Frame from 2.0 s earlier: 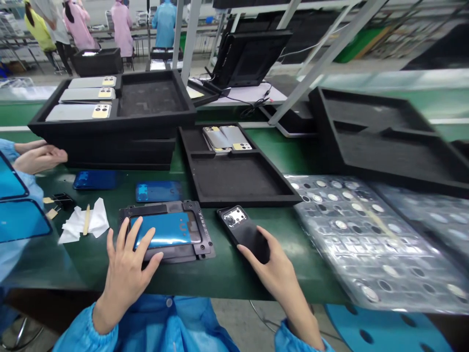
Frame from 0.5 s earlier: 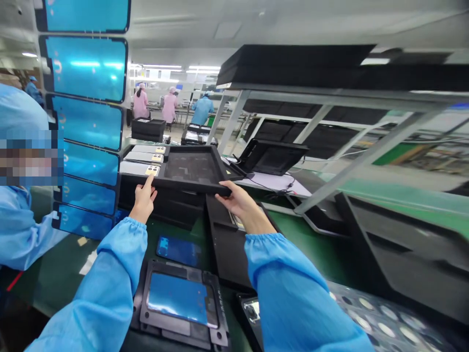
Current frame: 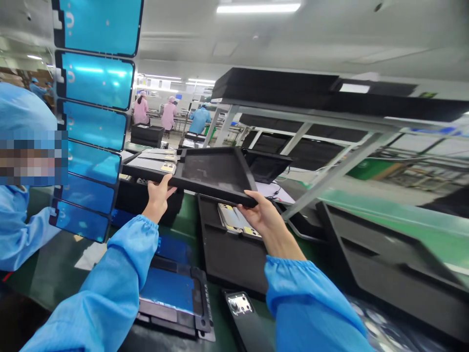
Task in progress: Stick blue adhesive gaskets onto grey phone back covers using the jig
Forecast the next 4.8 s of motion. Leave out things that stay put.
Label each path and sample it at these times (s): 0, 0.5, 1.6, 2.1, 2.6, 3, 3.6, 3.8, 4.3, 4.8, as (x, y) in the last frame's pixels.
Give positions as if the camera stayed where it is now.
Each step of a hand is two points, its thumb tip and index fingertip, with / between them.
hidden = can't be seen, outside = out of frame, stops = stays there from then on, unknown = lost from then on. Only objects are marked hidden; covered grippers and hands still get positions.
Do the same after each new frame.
black foam tray with three stacks of covers: (185, 170) (205, 171) (176, 194) (172, 195) (170, 198) (168, 199) (168, 203) (168, 202) (169, 201) (173, 200)
left hand: (166, 172)/(163, 171) (187, 172)/(182, 169) (156, 196)/(157, 197) (153, 198)/(154, 200) (151, 203)/(153, 206) (151, 203)/(152, 206) unknown
right hand: (248, 186)/(243, 185) (283, 195)/(277, 197) (219, 210)/(216, 208) (215, 212)/(212, 210) (213, 214)/(210, 212) (211, 215)/(208, 213) (213, 216)/(210, 216) (213, 217)/(210, 217) (214, 218)/(212, 218) (217, 219)/(213, 218)

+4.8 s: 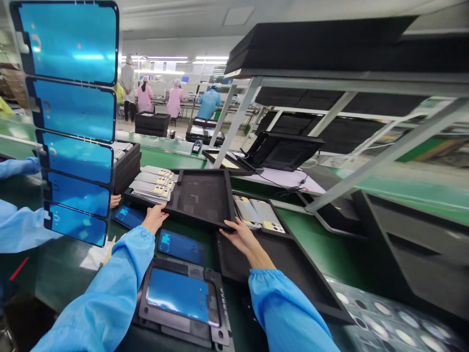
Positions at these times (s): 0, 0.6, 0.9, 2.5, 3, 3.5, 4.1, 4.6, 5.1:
black foam tray with three stacks of covers: (179, 194) (182, 200) (182, 201) (187, 201) (179, 195) (169, 191) (163, 191) stops
right hand: (228, 213)/(224, 212) (225, 225)/(231, 220) (226, 226)/(230, 220) (227, 227)/(233, 223) (223, 214)/(221, 213) (214, 208)/(211, 207) (202, 205)/(201, 205) (197, 204)/(199, 201) (173, 209)/(175, 202)

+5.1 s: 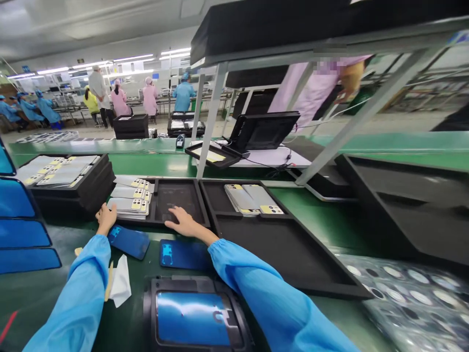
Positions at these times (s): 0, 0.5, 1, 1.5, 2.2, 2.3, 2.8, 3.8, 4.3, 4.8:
left hand: (113, 204)/(107, 203) (119, 208)/(112, 203) (117, 220)/(110, 217) (116, 229)/(110, 227) (119, 217)/(113, 214) (119, 217)/(112, 213) (122, 205)/(116, 201) (124, 205)/(119, 202) (124, 193)/(120, 191) (122, 192)/(119, 190)
right hand: (169, 218)/(170, 210) (165, 227)/(164, 219) (138, 231)/(141, 228) (134, 238)/(138, 233) unknown

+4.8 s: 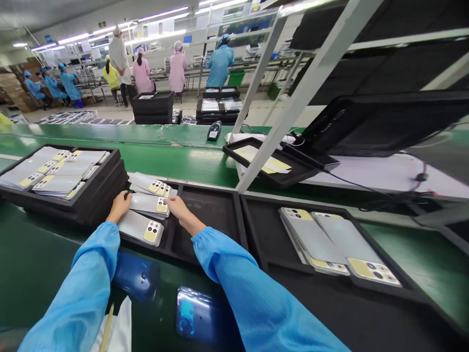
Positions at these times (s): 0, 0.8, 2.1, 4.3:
stack of grey phone back covers: (149, 203) (150, 203) (148, 200) (158, 215)
stack of grey phone back covers: (152, 185) (152, 185) (162, 189) (162, 189)
left hand: (133, 194)/(129, 190) (143, 183)/(139, 179) (162, 200)/(160, 192) unknown
right hand: (163, 195)/(165, 193) (156, 191)/(157, 185) (232, 230)/(223, 227) unknown

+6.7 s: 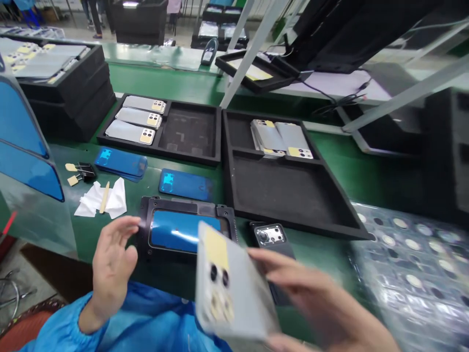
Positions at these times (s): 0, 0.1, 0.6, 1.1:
grey phone back cover with yellow patch: hidden (210, 244) (193, 233) (192, 233)
left hand: (134, 251)/(130, 220) (138, 225)/(135, 207) (158, 222)/(146, 202) (157, 222)/(148, 205)

